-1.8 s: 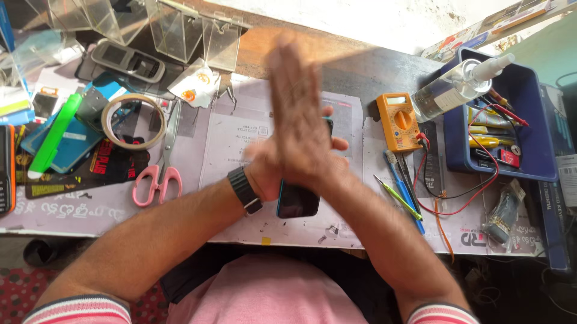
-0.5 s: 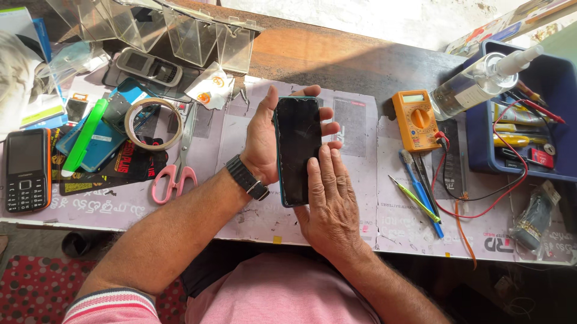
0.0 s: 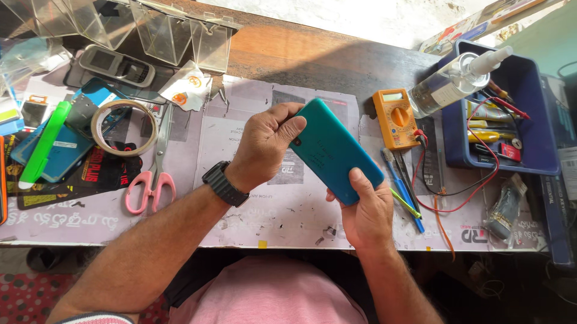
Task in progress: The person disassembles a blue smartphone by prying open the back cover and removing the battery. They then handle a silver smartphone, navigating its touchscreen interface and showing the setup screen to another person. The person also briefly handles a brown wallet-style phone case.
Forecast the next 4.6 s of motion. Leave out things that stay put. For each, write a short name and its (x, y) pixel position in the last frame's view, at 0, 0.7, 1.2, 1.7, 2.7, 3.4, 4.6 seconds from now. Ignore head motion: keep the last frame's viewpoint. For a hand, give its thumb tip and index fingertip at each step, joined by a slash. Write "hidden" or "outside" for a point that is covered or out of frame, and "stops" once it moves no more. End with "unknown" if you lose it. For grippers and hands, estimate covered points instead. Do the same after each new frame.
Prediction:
blue smartphone: (334, 151) (322, 152) (321, 152) (317, 154) (286, 143) (295, 157) (295, 159)
clear pen with orange string and SIM ejector pin: (441, 167) (441, 167) (441, 167) (441, 167) (441, 167) (441, 167) (499, 207)
left hand: (302, 119)/(312, 114) (297, 112)/(307, 108) (301, 114)/(311, 104) (316, 133)/(308, 97) (296, 129)/(299, 92) (302, 140)/(302, 107) (306, 140)/(304, 106)
right hand: (354, 172)/(347, 161) (356, 183)/(336, 169) (329, 201)/(334, 170) (316, 202)/(331, 168) (334, 256)/(337, 248) (459, 197)/(459, 195) (487, 240)/(485, 213)

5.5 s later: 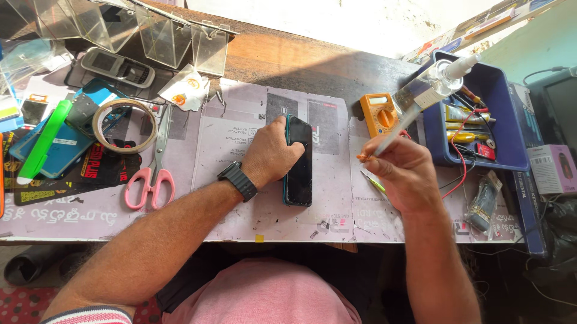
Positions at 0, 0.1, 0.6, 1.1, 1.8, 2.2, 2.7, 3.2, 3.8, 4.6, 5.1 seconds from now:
blue smartphone: (299, 162) (299, 163) (300, 182) (300, 182) (300, 182) (300, 182) (300, 182) (300, 182) (319, 159) (317, 148) (313, 140)
clear pen with orange string and SIM ejector pin: (392, 137) (390, 126) (364, 126) (357, 129) (358, 150) (356, 172) (359, 172) (358, 168) (360, 164) (394, 145) (381, 147)
left hand: (296, 144)/(287, 134) (294, 147)/(285, 138) (323, 164)/(315, 153) (323, 162)/(321, 158) (314, 155)/(315, 168) (316, 160)/(308, 173) (317, 158)/(308, 171) (318, 158)/(315, 170) (317, 173)/(289, 131) (324, 148)/(326, 124) (333, 166)/(313, 90)
right hand: (370, 165)/(369, 150) (367, 162)/(367, 145) (342, 155)/(343, 143) (338, 158)/(338, 150) (336, 168)/(346, 134) (327, 174)/(333, 168) (333, 174)/(335, 162) (336, 163)/(346, 156) (340, 157)/(346, 154) (376, 135)/(382, 133) (351, 132)/(365, 126)

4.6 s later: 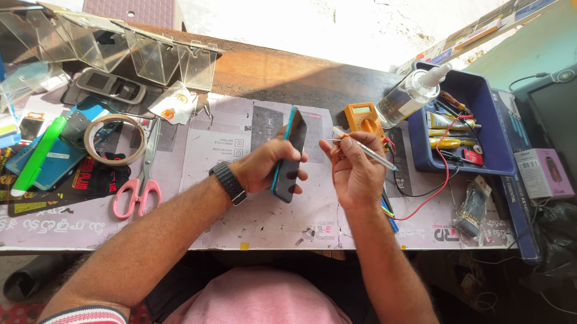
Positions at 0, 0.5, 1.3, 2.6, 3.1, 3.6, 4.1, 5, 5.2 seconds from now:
blue smartphone: (289, 154) (284, 147) (276, 152) (277, 153) (278, 154) (277, 155) (279, 158) (295, 154) (304, 155)
clear pen with orange string and SIM ejector pin: (366, 149) (352, 153) (334, 143) (317, 141) (321, 139) (322, 140) (369, 168) (383, 175) (383, 175)
left hand: (298, 154)/(304, 132) (307, 172)/(288, 99) (303, 148)/(278, 116) (309, 147)/(278, 117) (309, 149)/(278, 117) (306, 149)/(278, 118) (297, 153)/(285, 122) (288, 132)/(296, 122) (281, 124)/(291, 124)
right hand: (348, 141)/(354, 138) (323, 138)/(335, 131) (307, 128)/(316, 123) (293, 125)/(298, 119) (295, 124)/(302, 120) (296, 124)/(303, 120) (384, 180)/(388, 178) (302, 165)/(300, 148) (309, 165)/(309, 152)

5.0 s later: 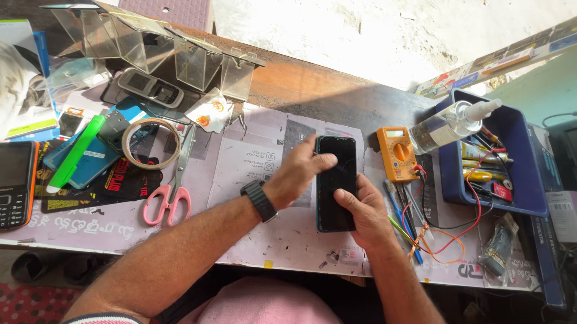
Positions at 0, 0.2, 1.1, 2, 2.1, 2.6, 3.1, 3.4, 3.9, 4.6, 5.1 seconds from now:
blue smartphone: (336, 184) (343, 184) (335, 188) (342, 186) (342, 186) (343, 186) (346, 187) (352, 183) (339, 187) (343, 199) (355, 195)
left hand: (327, 158)/(334, 147) (320, 148)/(329, 149) (318, 152)/(317, 141) (321, 145)/(324, 154) (321, 147)/(323, 154) (321, 147)/(320, 156) (318, 144)/(317, 153) (309, 147)/(309, 155) (235, 157)/(232, 155) (332, 170)/(326, 152) (336, 173)/(345, 150)
right hand: (338, 193)/(335, 174) (344, 193)/(342, 178) (335, 197)/(333, 179) (343, 194)/(341, 173) (342, 194)/(340, 174) (343, 194)/(341, 174) (347, 194)/(344, 175) (354, 191)/(352, 172) (341, 194)/(337, 173) (365, 206)/(329, 177) (374, 199)/(327, 184)

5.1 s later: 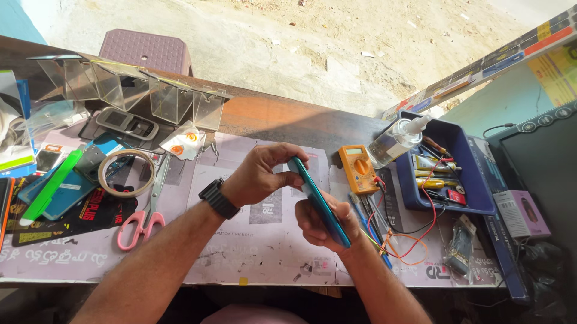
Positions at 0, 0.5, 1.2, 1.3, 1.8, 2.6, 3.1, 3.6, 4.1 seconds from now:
blue smartphone: (321, 202) (314, 197) (311, 198) (311, 199) (312, 200) (308, 204) (308, 205) (310, 207) (306, 205)
left hand: (303, 184)/(308, 162) (298, 179)/(291, 161) (297, 182)/(293, 160) (297, 182)/(294, 161) (298, 183)/(299, 163) (299, 189)/(296, 166) (298, 189)/(294, 171) (300, 195)/(298, 174) (299, 200)/(299, 180)
right hand: (337, 203)/(297, 195) (323, 210)/(291, 169) (321, 211)/(293, 171) (322, 211)/(294, 171) (318, 214)/(295, 172) (313, 214)/(295, 174) (312, 213)/(294, 175) (318, 193)/(295, 174) (322, 189)/(295, 176)

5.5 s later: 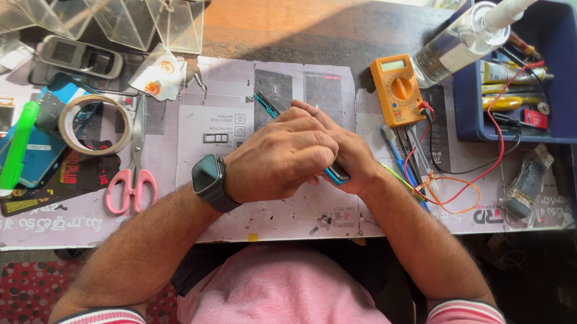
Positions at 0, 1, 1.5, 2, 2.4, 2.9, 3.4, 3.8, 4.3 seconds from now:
blue smartphone: (302, 138) (312, 139) (302, 138) (297, 133) (299, 141) (308, 150) (315, 150) stops
left hand: (321, 181)/(320, 167) (286, 129)/(268, 99) (284, 131)/(264, 106) (285, 139)/(267, 113) (280, 135)/(263, 112) (273, 127)/(274, 109) (296, 142)/(308, 123) (310, 165)/(326, 150) (311, 164)/(320, 135)
right hand: (313, 139)/(296, 109) (338, 175)/(289, 135) (328, 160)/(289, 138) (321, 160)/(296, 112) (319, 157)/(292, 116) (321, 156)/(287, 120) (328, 127)/(290, 126) (328, 127)/(297, 105) (327, 133)/(295, 118)

